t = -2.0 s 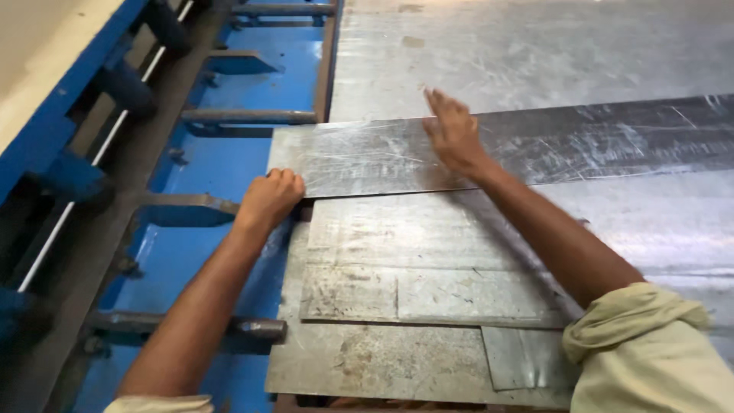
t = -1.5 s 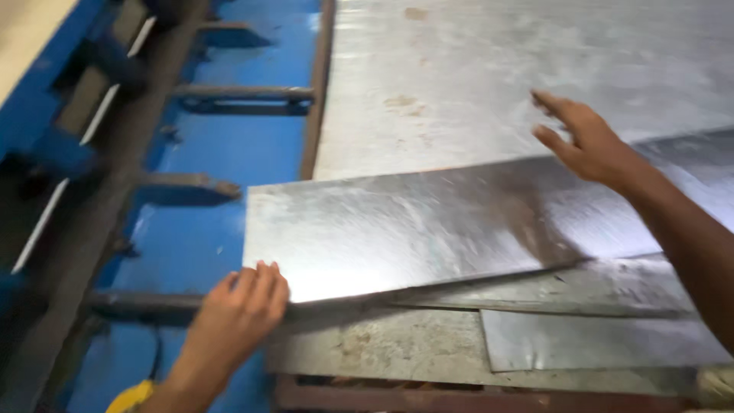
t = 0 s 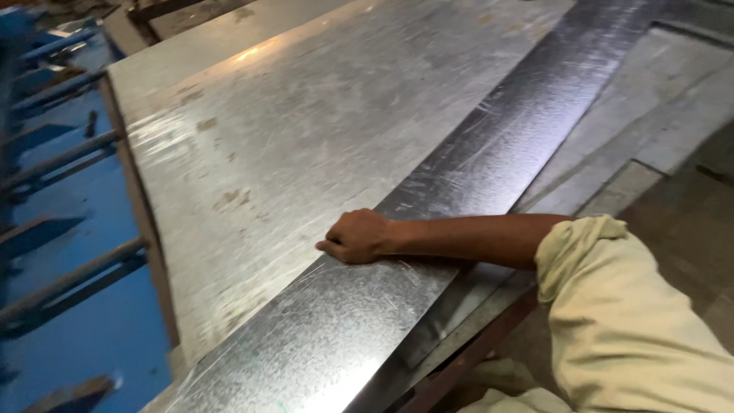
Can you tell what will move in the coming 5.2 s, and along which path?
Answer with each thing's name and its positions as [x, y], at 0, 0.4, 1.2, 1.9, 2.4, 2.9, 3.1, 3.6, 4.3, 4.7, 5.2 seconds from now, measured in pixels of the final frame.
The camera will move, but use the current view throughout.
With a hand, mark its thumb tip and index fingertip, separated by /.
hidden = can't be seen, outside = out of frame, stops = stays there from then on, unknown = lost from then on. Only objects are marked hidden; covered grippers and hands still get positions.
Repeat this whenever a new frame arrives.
long galvanized metal strip: [442, 206] [304, 331] [189, 363] outside outside outside outside outside outside outside outside
left hand: [226, 392]/[218, 370] outside outside outside outside outside outside outside outside outside outside
right hand: [321, 248]/[340, 254] [346, 215]/[363, 215] [233, 251]/[266, 244] [169, 312]/[203, 301] outside [174, 325]/[177, 322] [181, 341]/[176, 329] [119, 382]/[147, 373] outside outside outside

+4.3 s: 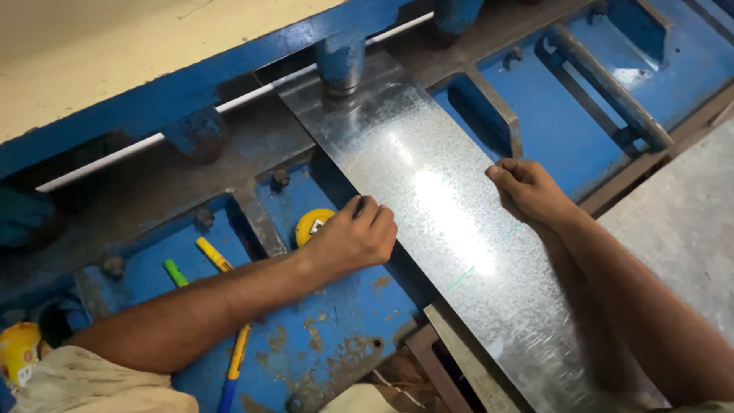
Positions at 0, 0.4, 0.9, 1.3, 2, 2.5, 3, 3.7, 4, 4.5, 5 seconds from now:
long galvanized metal strip: [464, 235] [451, 233] [443, 219] [441, 214] [443, 207] [440, 210] [439, 213] [432, 204] [429, 209] [433, 216] [439, 210]
left hand: [377, 226]/[372, 220] [337, 186]/[335, 184] [332, 177]/[328, 176] [324, 163]/[325, 160] [330, 167]/[325, 170] [334, 165]/[323, 171] [336, 172]/[321, 171] [328, 166]/[324, 162] [324, 170]/[323, 165] stops
right hand: [491, 168]/[488, 183] [453, 138]/[454, 158] [487, 191]/[475, 172] [499, 197]/[490, 164] [498, 208]/[487, 177] [495, 208]/[483, 175] [493, 206]/[481, 176] [494, 207]/[486, 178] [493, 210]/[483, 180] [487, 207]/[477, 175] [491, 204]/[478, 173]

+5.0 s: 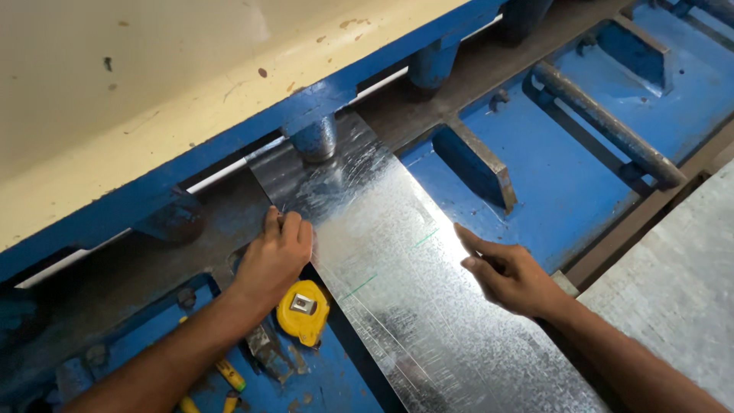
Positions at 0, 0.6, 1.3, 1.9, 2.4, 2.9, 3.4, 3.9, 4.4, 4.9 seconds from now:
long galvanized metal strip: [415, 270] [415, 261] [411, 263] [411, 267] [407, 272] [411, 279] [427, 280] [426, 277] [426, 265] [427, 263]
left hand: [294, 233]/[291, 233] [298, 231]/[293, 219] [287, 240]/[287, 216] [286, 238]/[286, 217] [286, 234]/[285, 212] [290, 242]/[286, 217] [339, 275]/[336, 260] [321, 246]/[315, 238] [319, 239]/[312, 226] [311, 231]/[308, 220]
right hand: [468, 263]/[456, 227] [474, 269]/[466, 234] [468, 264]/[457, 228] [467, 264]/[456, 228] [461, 262]/[455, 227] [441, 230]/[455, 241] [491, 258]/[487, 228] [465, 241]/[470, 218] [493, 265]/[490, 235] [492, 258]/[491, 229]

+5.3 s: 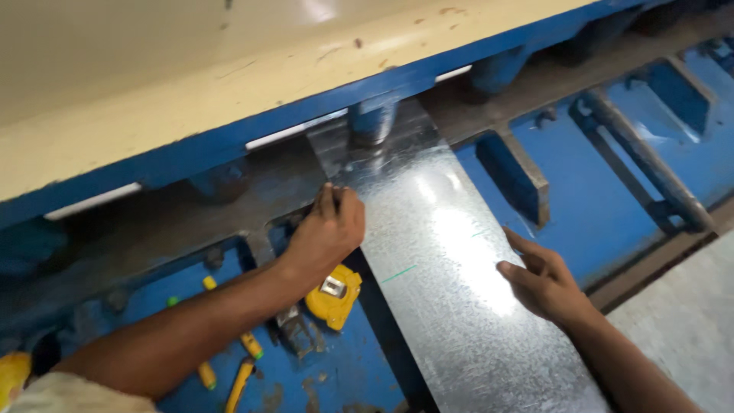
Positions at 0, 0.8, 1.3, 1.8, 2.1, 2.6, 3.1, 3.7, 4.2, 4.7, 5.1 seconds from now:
long galvanized metal strip: [447, 258] [444, 263] [446, 258] [452, 265] [453, 273] [453, 275] [448, 270] [449, 267] [447, 272] [437, 270] [440, 256]
left hand: [340, 210]/[338, 198] [331, 204]/[333, 195] [336, 209]/[335, 194] [347, 224]/[345, 214] [346, 225]/[342, 215] [341, 224]/[337, 215] [345, 222]/[345, 212] [358, 221]/[356, 206] [337, 203]/[336, 193] [335, 205]/[342, 188] [339, 206]/[338, 199]
right hand: [505, 263]/[506, 235] [498, 263]/[496, 230] [501, 261]/[500, 232] [499, 257]/[496, 227] [504, 260]/[497, 229] [493, 261]/[483, 227] [494, 258]/[498, 264] [493, 198]/[494, 178] [488, 247]/[488, 221] [507, 293]/[498, 248] [501, 289]/[504, 248]

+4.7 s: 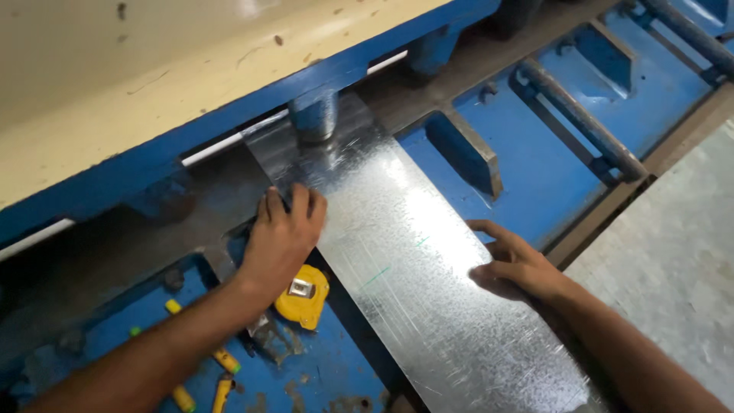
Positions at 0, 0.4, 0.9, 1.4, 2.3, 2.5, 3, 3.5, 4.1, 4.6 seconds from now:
left hand: [300, 210]/[304, 192] [305, 211]/[302, 204] [299, 212]/[301, 185] [294, 209]/[299, 178] [290, 207]/[294, 179] stops
right hand: [481, 269]/[468, 227] [476, 266]/[475, 227] [473, 262]/[466, 220] [472, 258]/[464, 216] [465, 258]/[460, 216] stops

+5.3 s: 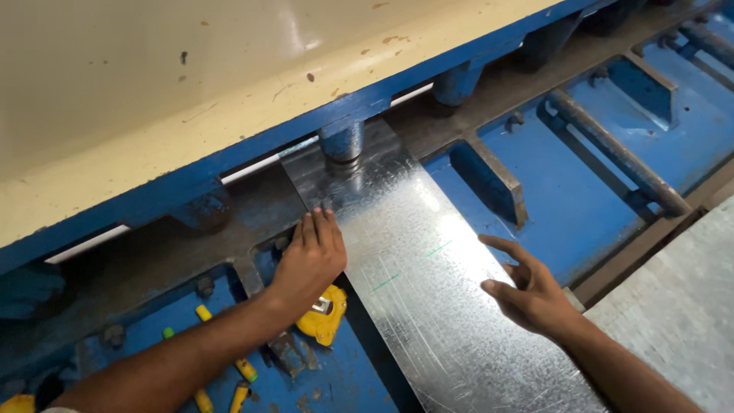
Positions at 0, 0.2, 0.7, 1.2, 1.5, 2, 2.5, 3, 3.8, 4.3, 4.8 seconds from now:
long galvanized metal strip: [431, 273] [428, 269] [428, 269] [431, 274] [432, 273] [430, 270] [429, 273] [430, 280] [417, 276] [436, 280] [430, 271]
left hand: [323, 236]/[325, 211] [320, 236]/[322, 209] [323, 232]/[325, 206] [322, 236]/[324, 210] [321, 239]/[323, 219] [320, 239]/[324, 219] [317, 240]/[320, 220] [321, 246]/[321, 227] [327, 233]/[326, 215] [324, 233]/[323, 221] [320, 229]/[320, 212]
right hand: [484, 283]/[481, 243] [481, 283]/[480, 242] [485, 283]/[482, 241] [483, 283]/[479, 244] [483, 281]/[479, 242] [483, 283]/[480, 244] [482, 282]/[476, 243] [482, 293]/[475, 258] [471, 201]/[474, 209] [514, 256]/[500, 253] [488, 274]/[488, 254]

